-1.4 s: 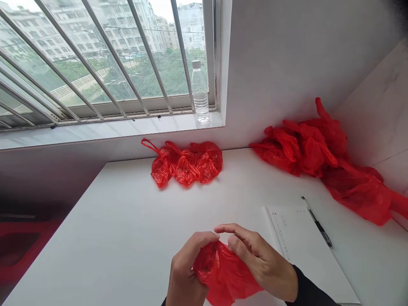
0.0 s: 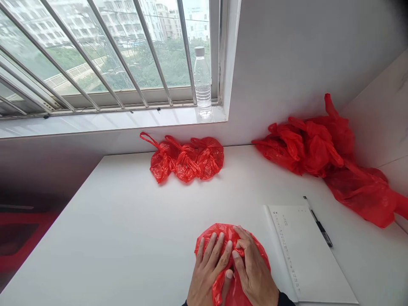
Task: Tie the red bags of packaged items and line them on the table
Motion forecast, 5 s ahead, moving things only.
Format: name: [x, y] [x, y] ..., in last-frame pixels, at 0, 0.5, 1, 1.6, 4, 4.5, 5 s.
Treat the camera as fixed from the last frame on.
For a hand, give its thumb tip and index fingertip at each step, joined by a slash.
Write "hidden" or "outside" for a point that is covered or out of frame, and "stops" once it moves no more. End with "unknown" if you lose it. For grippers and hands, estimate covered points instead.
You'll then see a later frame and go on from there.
red plastic bag of packaged items: [231, 259] [227, 261] [234, 266] [227, 260] hidden [156, 195] [156, 195]
red plastic bag of packaged items: [276, 150] [276, 150] [276, 150] [276, 150] [276, 150] [272, 140] [233, 199]
left hand: [227, 269]/[232, 245] [198, 273]/[204, 245] [220, 268]/[226, 257] [227, 262]/[231, 241] unknown
right hand: [236, 255]/[233, 245] [259, 231]/[256, 237] [258, 247]/[256, 243] [246, 247]/[241, 239] [252, 205]/[244, 206] [266, 158]/[267, 152] [248, 230]/[235, 221]

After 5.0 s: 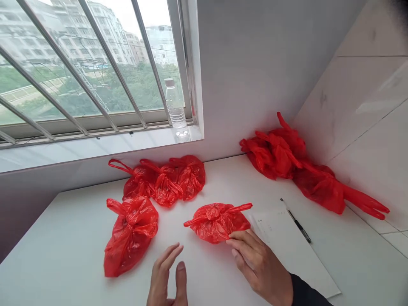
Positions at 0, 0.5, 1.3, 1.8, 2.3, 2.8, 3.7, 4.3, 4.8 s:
red plastic bag of packaged items: [218, 223] [212, 265] [212, 276] [213, 282] [218, 286] [221, 286] [229, 292] [223, 296] [221, 295]
left hand: [185, 265]/[186, 247] [189, 273]/[187, 251] unknown
right hand: [239, 252]/[225, 245] [235, 244]/[225, 233] [244, 231]/[243, 240] [242, 226]/[235, 235] [243, 233]/[240, 221] [243, 256]/[239, 259] [247, 287]/[237, 277] [236, 284]/[235, 285] [242, 284]/[226, 275]

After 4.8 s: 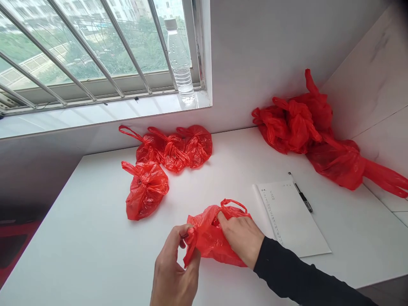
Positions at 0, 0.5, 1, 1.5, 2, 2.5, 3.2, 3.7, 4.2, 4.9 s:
red plastic bag of packaged items: [215, 235] [210, 235] [214, 242] [212, 246] [215, 247] [217, 246] [221, 249] stops
left hand: [197, 241]/[199, 238] [190, 240]/[192, 239] [191, 235]/[189, 254] [185, 240]/[187, 278] [184, 238]/[189, 273] [186, 238]/[192, 273] [187, 238]/[193, 275] [189, 238]/[196, 270] [193, 238]/[199, 270] [194, 237]/[200, 269]
right hand: [236, 233]/[223, 226] [214, 219]/[217, 229] [230, 233]/[230, 241] [216, 232]/[217, 237] [218, 243]/[213, 241] [226, 237]/[220, 239] [249, 242]/[238, 238] [248, 243]/[238, 238] [252, 244]/[241, 236] [240, 247]/[235, 245]

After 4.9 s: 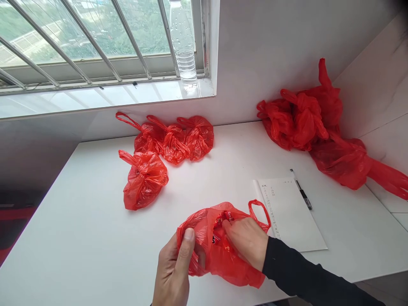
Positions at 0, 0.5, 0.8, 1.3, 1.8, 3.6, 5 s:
left hand: [191, 230]/[196, 262] [192, 231]/[197, 261] [191, 233]/[196, 264] [191, 231]/[197, 262] [190, 229]/[195, 260] [194, 227]/[198, 259] [186, 227]/[189, 257]

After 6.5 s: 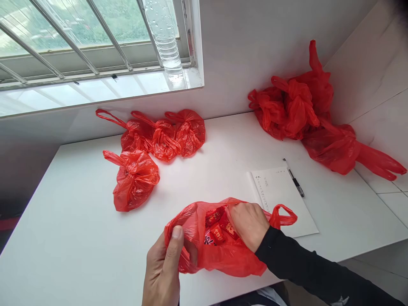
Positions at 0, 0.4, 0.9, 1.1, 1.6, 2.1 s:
left hand: [179, 228]/[187, 258] [181, 228]/[188, 260] [185, 225]/[193, 250] stops
right hand: [240, 214]/[234, 219] [232, 221]/[230, 221] [240, 214]/[235, 217] [238, 214]/[233, 215] [240, 217]/[234, 218] [226, 214]/[230, 215]

